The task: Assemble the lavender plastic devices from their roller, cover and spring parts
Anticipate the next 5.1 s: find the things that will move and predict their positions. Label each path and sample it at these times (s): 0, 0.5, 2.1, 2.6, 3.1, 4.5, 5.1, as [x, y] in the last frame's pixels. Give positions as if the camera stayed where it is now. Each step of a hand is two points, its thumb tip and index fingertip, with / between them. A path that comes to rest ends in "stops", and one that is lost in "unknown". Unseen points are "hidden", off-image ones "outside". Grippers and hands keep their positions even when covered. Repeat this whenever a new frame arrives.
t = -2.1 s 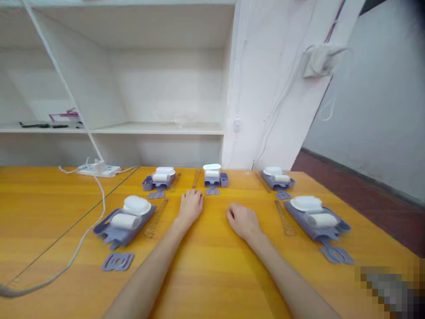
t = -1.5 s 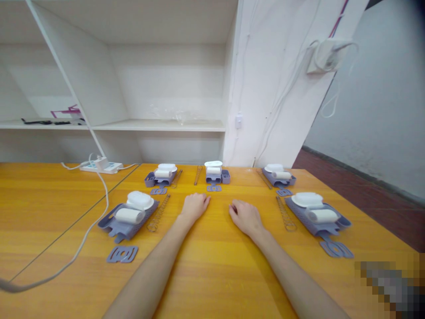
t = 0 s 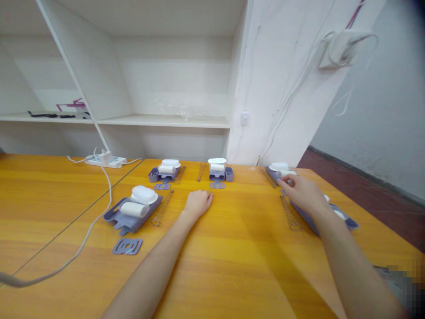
lavender slotted device body: [310, 221] [310, 221] [310, 221] [310, 221] [310, 221] [309, 216] [307, 198]
white oval cover: [310, 200] [310, 200] [306, 198] [304, 196] [292, 185] [258, 197] [258, 197]

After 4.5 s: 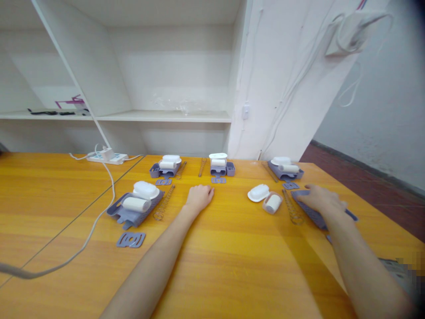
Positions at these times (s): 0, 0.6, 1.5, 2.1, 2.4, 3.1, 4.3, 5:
lavender slotted device body: [311, 209] [310, 192] [230, 197] [221, 199] [225, 196] stops
white roller: [273, 204] [273, 204] [273, 204] [273, 204] [273, 204] [273, 204] hidden [275, 180]
clear plastic cap: [268, 203] [268, 203] [268, 203] [268, 203] [268, 203] hidden hidden [279, 175]
left hand: [214, 189]/[208, 194] [214, 189]/[208, 194] [214, 183]/[209, 193] [205, 176]/[204, 187] [217, 187]/[212, 187] [232, 211]/[226, 187] stops
right hand: [295, 191]/[306, 188] [296, 176]/[308, 172] [239, 184]/[243, 195] [230, 193]/[233, 202] [233, 190]/[238, 203] [245, 187]/[248, 192] [262, 191]/[267, 186] [277, 172]/[265, 176]

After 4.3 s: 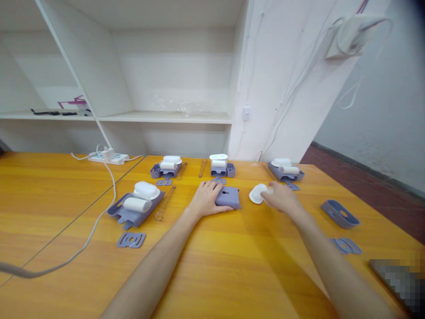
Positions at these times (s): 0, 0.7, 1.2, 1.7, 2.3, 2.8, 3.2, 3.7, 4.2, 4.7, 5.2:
white roller: hidden [276, 182] hidden hidden [244, 195] stops
clear plastic cap: hidden [280, 176] [277, 204] stops
right hand: [263, 193]/[268, 188] [277, 173]/[266, 177] [273, 191]/[275, 190] [269, 177]/[267, 175] [244, 186]/[244, 184] [239, 192]/[241, 184] [241, 193]/[242, 185] [242, 193]/[245, 186] [241, 193]/[243, 185] [244, 191]/[249, 182] [243, 191]/[240, 190]

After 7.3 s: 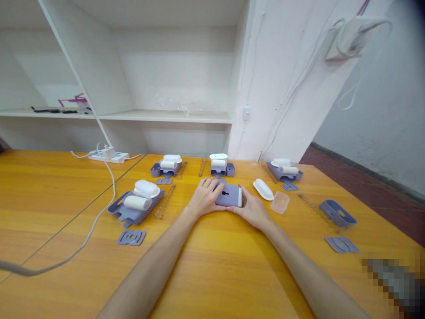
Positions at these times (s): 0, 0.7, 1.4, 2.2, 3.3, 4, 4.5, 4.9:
lavender slotted device body: [226, 195] [221, 187] [222, 187] [222, 189] [222, 188] [221, 187] stops
white roller: [240, 197] [235, 184] [235, 185] [236, 187] [236, 187] [235, 184] [234, 182] [233, 181]
clear plastic cap: [280, 203] [280, 203] [280, 203] [280, 203] [287, 208] [260, 206] [247, 201] [238, 198]
left hand: [230, 209]/[225, 186] [227, 199]/[217, 179] [228, 200]/[217, 179] [228, 200]/[218, 180] [229, 201]/[218, 180] [227, 199]/[217, 180] [225, 196]/[216, 178] [226, 196]/[216, 178]

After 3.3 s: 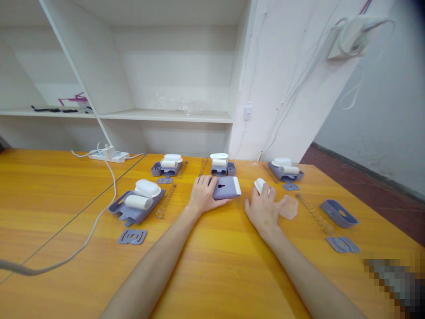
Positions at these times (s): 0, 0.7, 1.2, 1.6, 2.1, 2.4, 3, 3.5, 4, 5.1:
lavender slotted device body: [223, 188] [222, 187] [221, 185] [221, 184] [221, 185] [223, 188] [225, 192] [227, 196] stops
white roller: [237, 186] [236, 184] [235, 181] [234, 180] [235, 182] [237, 187] [240, 193] [242, 198] stops
clear plastic cap: [288, 207] [262, 206] [248, 201] [239, 197] [240, 196] [243, 194] [244, 196] stops
right hand: [249, 197]/[255, 192] [237, 202]/[239, 201] [245, 199]/[247, 190] [239, 202]/[239, 187] [239, 194]/[246, 181] [244, 189]/[245, 183] [245, 188]/[242, 183] [243, 189]/[241, 184] stops

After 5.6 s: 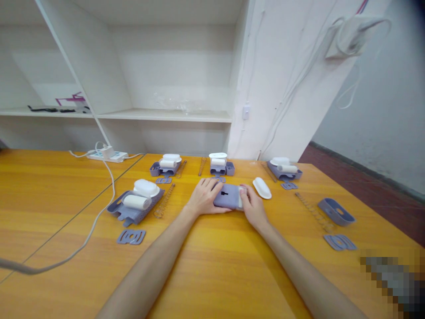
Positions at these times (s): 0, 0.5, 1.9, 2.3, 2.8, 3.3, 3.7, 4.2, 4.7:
white oval cover: [262, 188] [262, 188] [262, 188] [259, 185] [256, 187] [244, 183] [228, 191] [224, 191] [222, 191]
left hand: [230, 211]/[226, 186] [231, 213]/[225, 188] [234, 215]/[227, 188] [234, 214]/[226, 188] [234, 212]/[226, 187] [232, 204]/[226, 181] [227, 198]/[225, 184] [219, 195]/[221, 183] [218, 194]/[218, 179]
right hand: [242, 191]/[239, 186] [244, 191]/[240, 188] [244, 192]/[243, 187] [254, 191]/[260, 179] [256, 193]/[257, 185] [249, 188]/[249, 180] [235, 195]/[234, 184] [231, 196]/[230, 188] [229, 197]/[229, 190]

